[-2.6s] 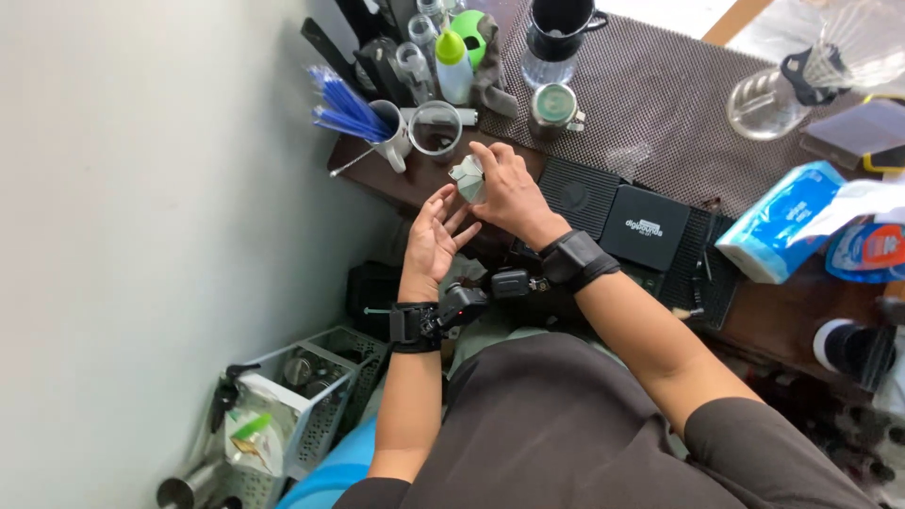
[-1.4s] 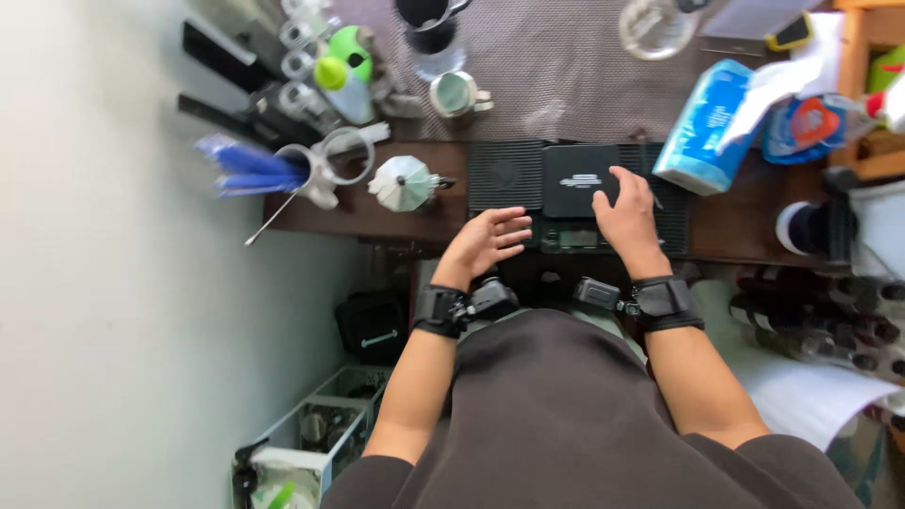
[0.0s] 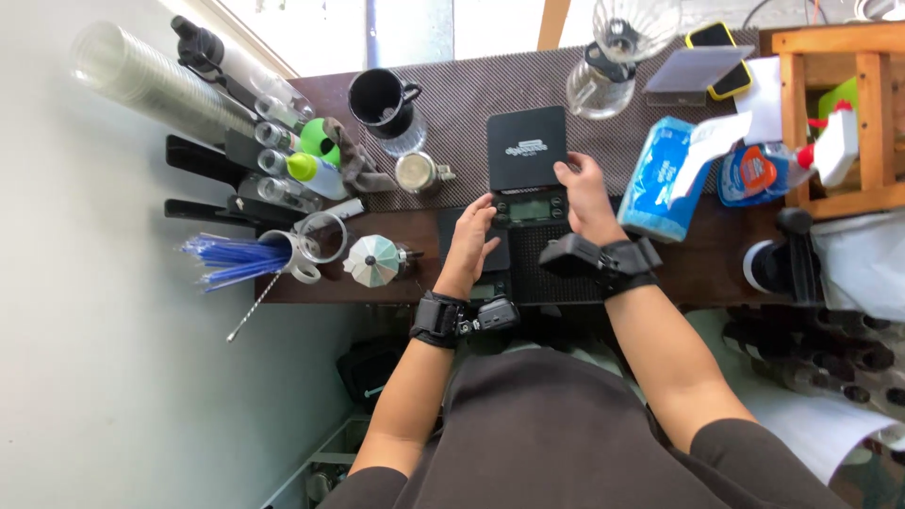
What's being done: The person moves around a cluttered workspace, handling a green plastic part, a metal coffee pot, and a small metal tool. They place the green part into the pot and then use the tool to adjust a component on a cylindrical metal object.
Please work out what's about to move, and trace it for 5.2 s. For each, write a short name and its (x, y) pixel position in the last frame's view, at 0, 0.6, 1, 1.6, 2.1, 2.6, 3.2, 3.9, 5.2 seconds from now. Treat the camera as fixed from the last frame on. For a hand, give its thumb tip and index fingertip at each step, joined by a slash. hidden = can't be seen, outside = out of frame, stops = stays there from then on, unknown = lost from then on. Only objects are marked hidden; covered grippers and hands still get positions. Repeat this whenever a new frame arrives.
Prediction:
black digital scale with white logo: (527, 164) (497, 131) (495, 134) (497, 136) (497, 136) (497, 136) (497, 136) (497, 136) hidden
left hand: (492, 211)/(494, 197) (471, 181)/(466, 174) (468, 198)/(469, 187) (478, 248)/(432, 226) (479, 248)/(448, 230) (477, 249)/(460, 231) (473, 246)/(456, 232) (488, 250)/(485, 236) outside
right hand: (557, 162)/(559, 152) (525, 130)/(526, 126) (528, 152)/(533, 139) (509, 240)/(510, 229) (525, 246)/(534, 230) (533, 249)/(529, 233) (525, 250)/(523, 231) (555, 272)/(555, 260) outside

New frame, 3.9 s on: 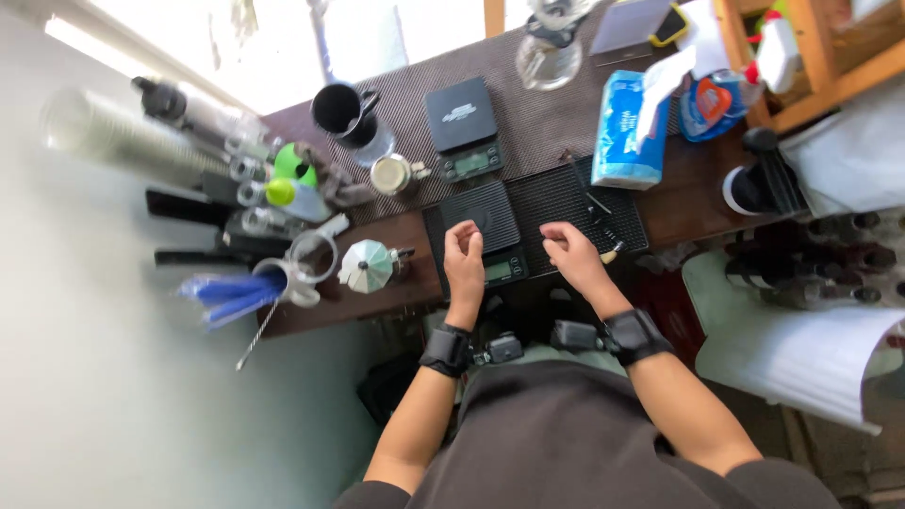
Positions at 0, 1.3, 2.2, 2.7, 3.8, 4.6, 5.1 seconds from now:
left hand: (478, 235)/(472, 222) outside outside outside outside outside outside
right hand: (547, 244)/(545, 232) outside outside outside outside outside outside

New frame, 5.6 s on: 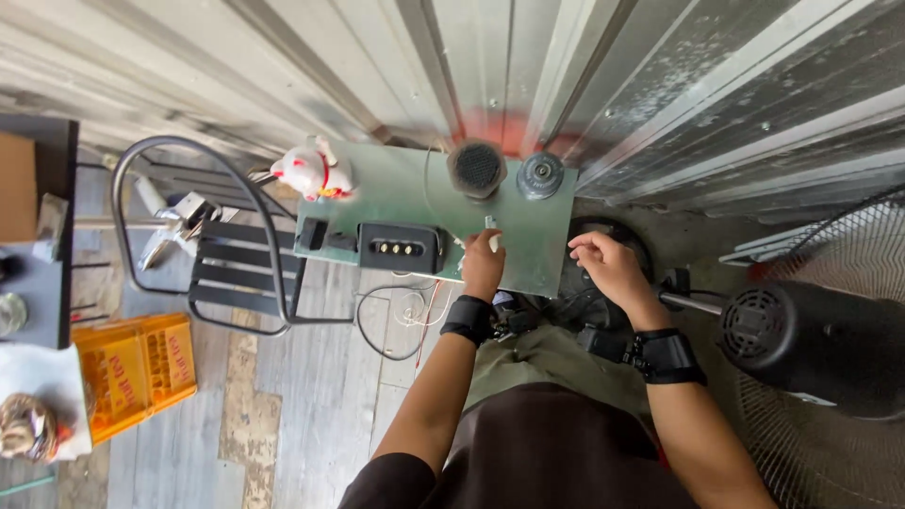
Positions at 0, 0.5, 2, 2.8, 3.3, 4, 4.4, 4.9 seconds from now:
white lighter: (492, 235) (494, 235) (674, 500) outside outside outside outside outside
gray gas canister: (539, 175) (537, 177) outside outside outside outside outside outside
left hand: (504, 248)/(500, 231) (491, 244)/(485, 233) outside outside outside outside outside outside
right hand: (581, 249)/(574, 245) (544, 200)/(554, 158) outside outside outside outside outside outside

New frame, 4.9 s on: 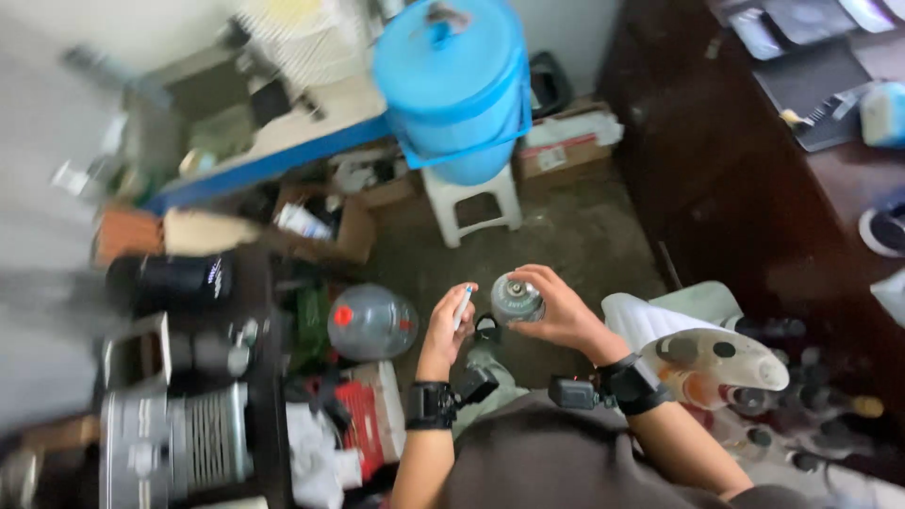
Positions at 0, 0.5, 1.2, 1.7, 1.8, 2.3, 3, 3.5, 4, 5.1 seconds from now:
white lighter: (462, 307) (540, 157) (723, 43) (795, 25) (799, 21) (802, 13) outside stops
gray gas canister: (516, 297) (585, 195) (743, 81) (819, 68) (817, 70) (822, 76) stops
left hand: (459, 290)/(474, 290) (547, 141)/(556, 149) (740, 27)/(743, 38) (818, 9)/(817, 19) (825, 7)/(823, 18) outside/(821, 1) outside outside outside outside
right hand: (515, 327)/(510, 278) (572, 186)/(599, 147) (755, 44)/(810, 12) (827, 24)/outside (828, 24)/outside outside outside outside outside outside

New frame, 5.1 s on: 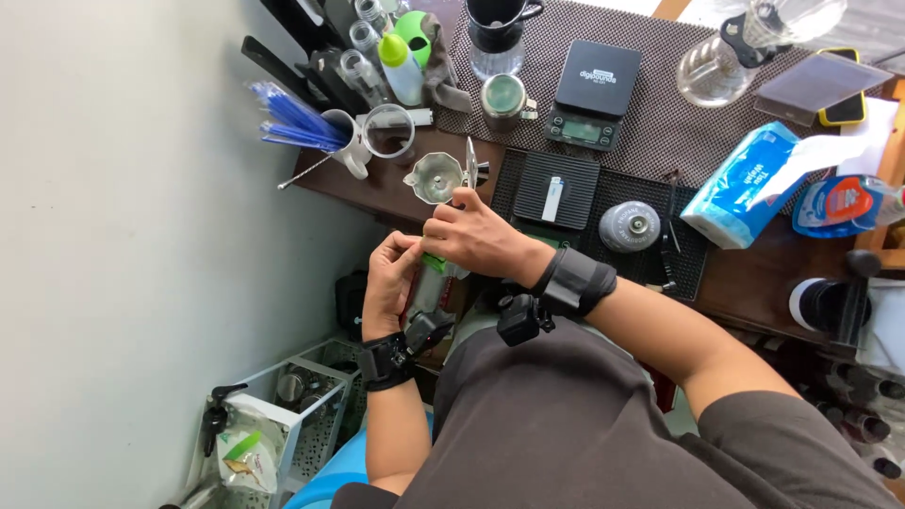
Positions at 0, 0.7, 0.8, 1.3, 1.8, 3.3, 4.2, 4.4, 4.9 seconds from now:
small green pouch: (436, 262) (448, 234) (448, 237) (465, 238) (482, 241) (530, 221) (560, 208) (563, 205) (518, 210)
small folding metal stove burner: hidden hidden hidden hidden hidden hidden (589, 205) (595, 200) (566, 202)
left hand: (416, 243)/(416, 245) (431, 232)/(417, 229) (437, 235)/(422, 230) (454, 229)/(445, 226) (484, 232)/(470, 219) (536, 237)/(531, 206) (543, 214)/(547, 202) (544, 211)/(550, 197) (508, 218)/(510, 210)
right hand: (441, 245)/(431, 247) (466, 249)/(446, 244) (469, 248)/(454, 246) (470, 237)/(469, 229) (490, 237)/(500, 235) (555, 232)/(552, 224) (584, 222)/(578, 190) (591, 213)/(590, 185) (577, 204)/(569, 192)

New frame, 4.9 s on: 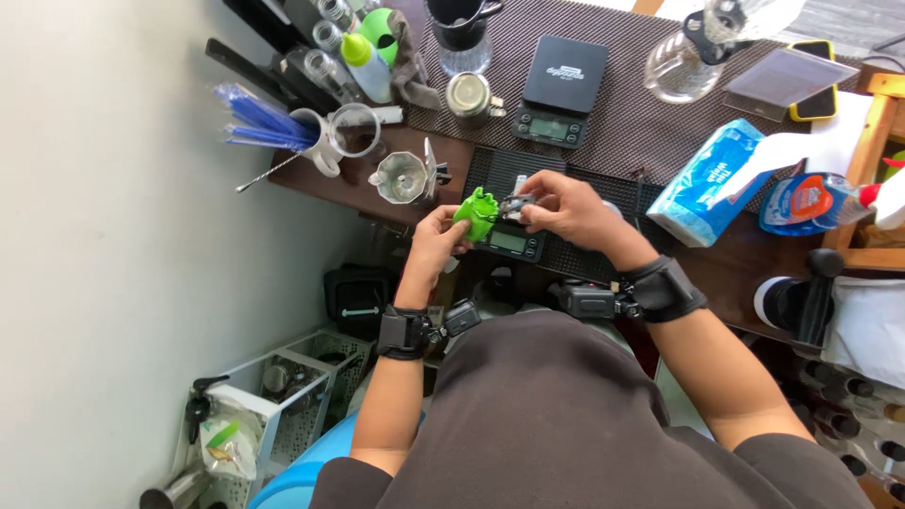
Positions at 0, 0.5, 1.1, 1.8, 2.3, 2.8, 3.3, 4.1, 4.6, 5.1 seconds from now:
small green pouch: (477, 213) (389, 186) (385, 169) (346, 202) (368, 194) (359, 323) (285, 424) (216, 435) (213, 425) (224, 431)
small folding metal stove burner: (516, 208) (468, 218) (508, 210) (469, 230) (468, 239) (371, 305) (293, 404) (224, 414) (222, 408) (240, 418)
plastic packet with green strip: (228, 444) (228, 444) (228, 444) (228, 444) (228, 444) (228, 444) (228, 444) (230, 446) (251, 432) (245, 444)
left hand: (468, 222)/(471, 214) (384, 202)/(383, 191) (412, 212)/(408, 212) (339, 209)/(337, 208) (371, 204)/(365, 199) (373, 332)/(356, 318) (297, 433)/(292, 435) (222, 468)/(214, 466) (236, 450)/(236, 442) (215, 477)/(232, 473)
right hand: (526, 210)/(520, 197) (471, 230)/(466, 214) (511, 225)/(506, 197) (471, 248)/(458, 227) (472, 252)/(463, 234) (372, 323)/(359, 302) (293, 425)/(275, 411) (218, 434)/(223, 421) (217, 427)/(224, 417) (237, 435)/(244, 427)

